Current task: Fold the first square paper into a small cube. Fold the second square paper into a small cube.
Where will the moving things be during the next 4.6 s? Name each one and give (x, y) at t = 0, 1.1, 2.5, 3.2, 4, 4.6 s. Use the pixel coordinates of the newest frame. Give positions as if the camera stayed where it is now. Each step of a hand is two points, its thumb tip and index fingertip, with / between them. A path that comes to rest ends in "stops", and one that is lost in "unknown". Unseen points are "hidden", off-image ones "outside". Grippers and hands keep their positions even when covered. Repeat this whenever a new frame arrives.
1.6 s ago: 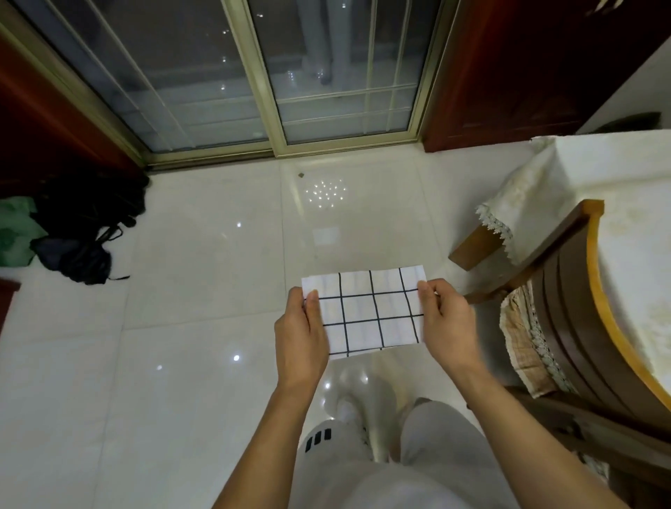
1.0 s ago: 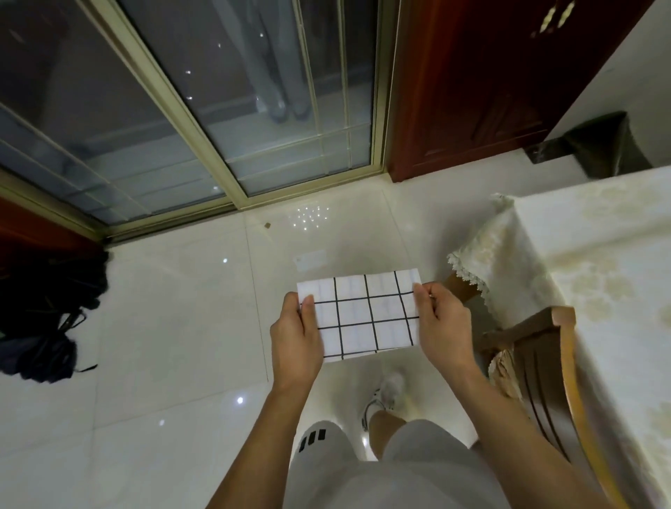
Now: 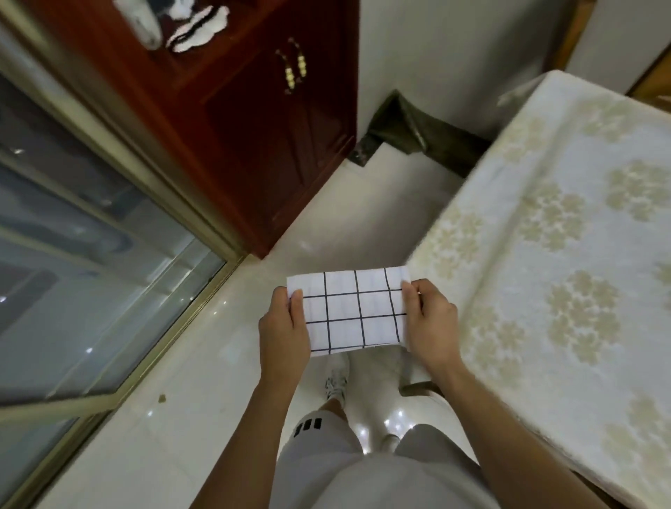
small folded white grid-patterned sheet: (349, 310) (505, 275) (509, 288) stops
left hand: (296, 293)/(298, 304) (478, 236)/(460, 243) (569, 198)/(562, 169) outside outside outside
right hand: (409, 285)/(405, 306) (569, 291)/(556, 304) (646, 241)/(668, 231) outside outside outside

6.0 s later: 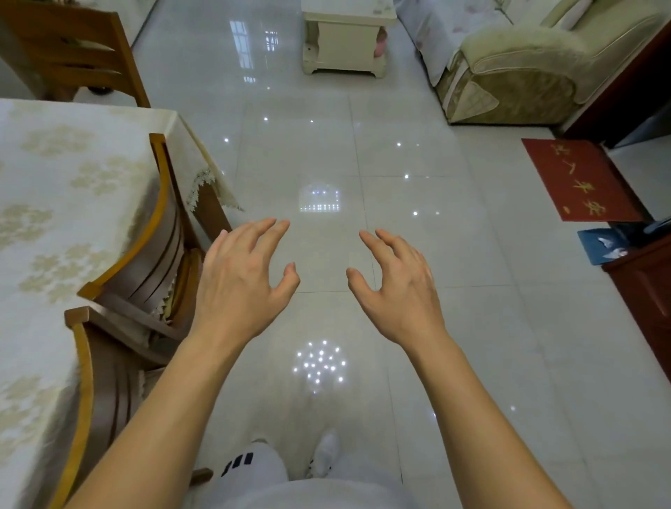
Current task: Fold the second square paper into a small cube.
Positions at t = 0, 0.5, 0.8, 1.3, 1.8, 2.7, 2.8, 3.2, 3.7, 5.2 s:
left hand: (290, 264)/(281, 222) (269, 186)/(262, 157) (235, 127)/(231, 103) (243, 82)/(240, 61) (289, 35)/(281, 17) outside outside outside outside outside
right hand: (352, 268)/(365, 232) (321, 187)/(332, 159) (290, 126)/(301, 104) (278, 83)/(290, 69) (316, 29)/(322, 17) outside outside outside outside outside

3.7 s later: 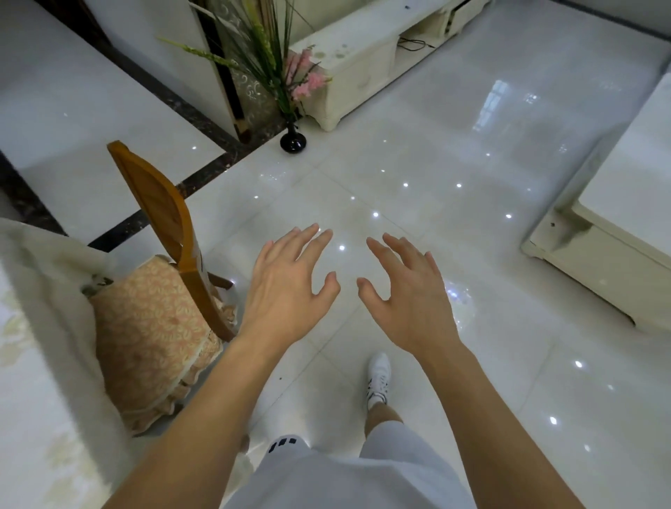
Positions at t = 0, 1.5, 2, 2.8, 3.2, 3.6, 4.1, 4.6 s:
left hand: (332, 273)/(325, 232) (178, 100)/(156, 87) (132, 83)/(109, 70) (53, 21)/(19, 17) (3, 40)/outside outside outside outside
right hand: (363, 279)/(371, 244) (192, 84)/(183, 65) (147, 69)/(140, 60) (68, 10)/(48, 3) (17, 29)/outside outside outside outside

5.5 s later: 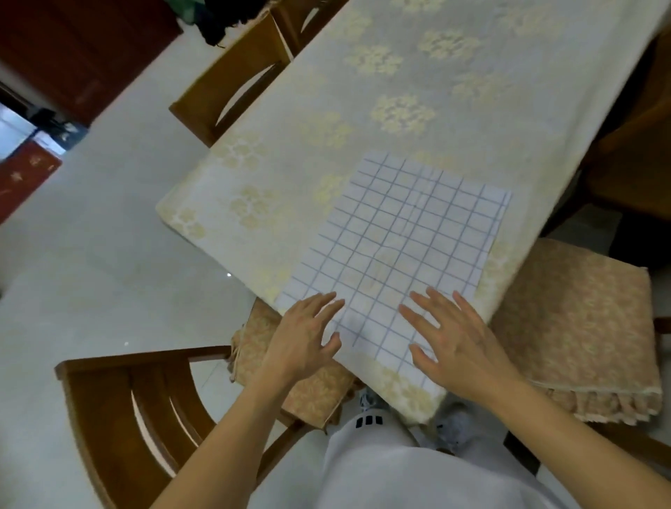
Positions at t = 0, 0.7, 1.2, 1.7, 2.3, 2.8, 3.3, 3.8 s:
white grid-patterned square sheet: (396, 257) (396, 257) (393, 254) (393, 252) (391, 259) (397, 276) (401, 255) (406, 254)
left hand: (338, 333)/(341, 299) (318, 333)/(337, 307) (318, 330)/(335, 308) (322, 326)/(337, 306) (325, 337)/(338, 312) (333, 358)/(339, 327) (349, 239)/(357, 222) (369, 201)/(377, 193)
right hand: (414, 346)/(406, 309) (363, 362)/(362, 325) (366, 351)/(362, 326) (383, 339)/(371, 324) (421, 365)/(404, 334) (454, 372)/(421, 345) (449, 251)/(438, 226) (454, 214)/(453, 208)

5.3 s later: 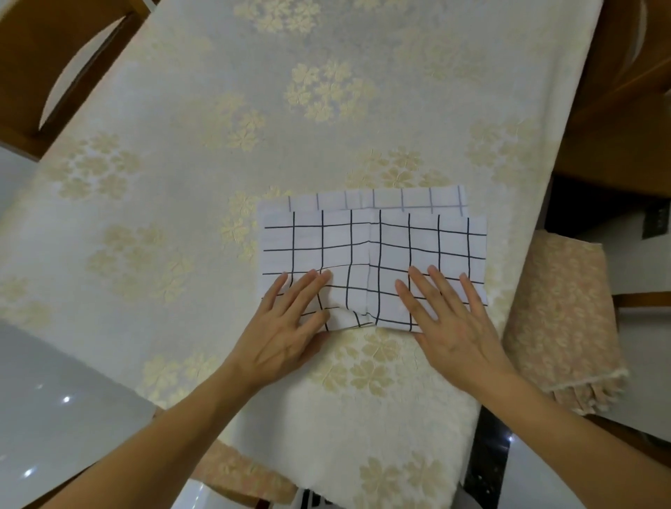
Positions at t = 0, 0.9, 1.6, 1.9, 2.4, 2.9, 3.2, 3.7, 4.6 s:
white grid-patterned square sheet: (372, 264) (364, 278) (344, 268) (340, 259) (341, 255) (346, 248) (347, 245) (348, 252) (345, 251)
left hand: (326, 329)/(320, 315) (314, 293)/(312, 262) (286, 258)/(277, 226) (283, 252)/(268, 220) (285, 248)/(268, 213) (330, 296)/(312, 258) (323, 304)/(303, 263) (324, 311)/(303, 272) (306, 247)/(288, 211)
right hand: (419, 330)/(407, 281) (425, 279)/(426, 236) (386, 228)/(382, 190) (373, 214)/(374, 175) (377, 217)/(379, 177) (371, 258)/(373, 213) (374, 252)/(375, 207) (385, 268)/(390, 220) (365, 218)/(369, 177)

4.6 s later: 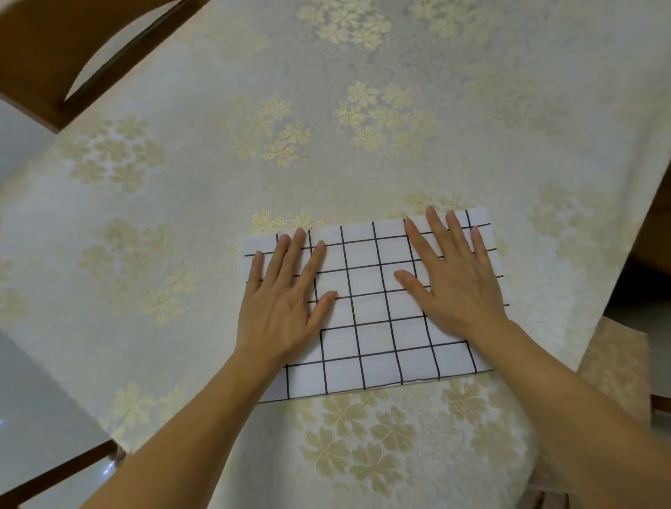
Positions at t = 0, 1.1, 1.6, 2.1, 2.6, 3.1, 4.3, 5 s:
white grid-patterned square sheet: (372, 304) (383, 302) (389, 323) (394, 319) (399, 310) (429, 307) (357, 317) (335, 325)
left hand: (329, 291)/(316, 245) (345, 351)/(339, 291) (471, 275)/(497, 263) (479, 278)/(496, 261) (507, 272)/(498, 263) (514, 261)/(536, 253) (273, 309)/(298, 307) (380, 294)/(398, 247)
right hand: (402, 271)/(416, 223) (455, 327)/(479, 277) (517, 344)/(537, 317) (503, 336)/(521, 315) (501, 308)/(510, 309) (561, 299)/(562, 298) (290, 390)/(292, 378) (357, 325)/(407, 292)

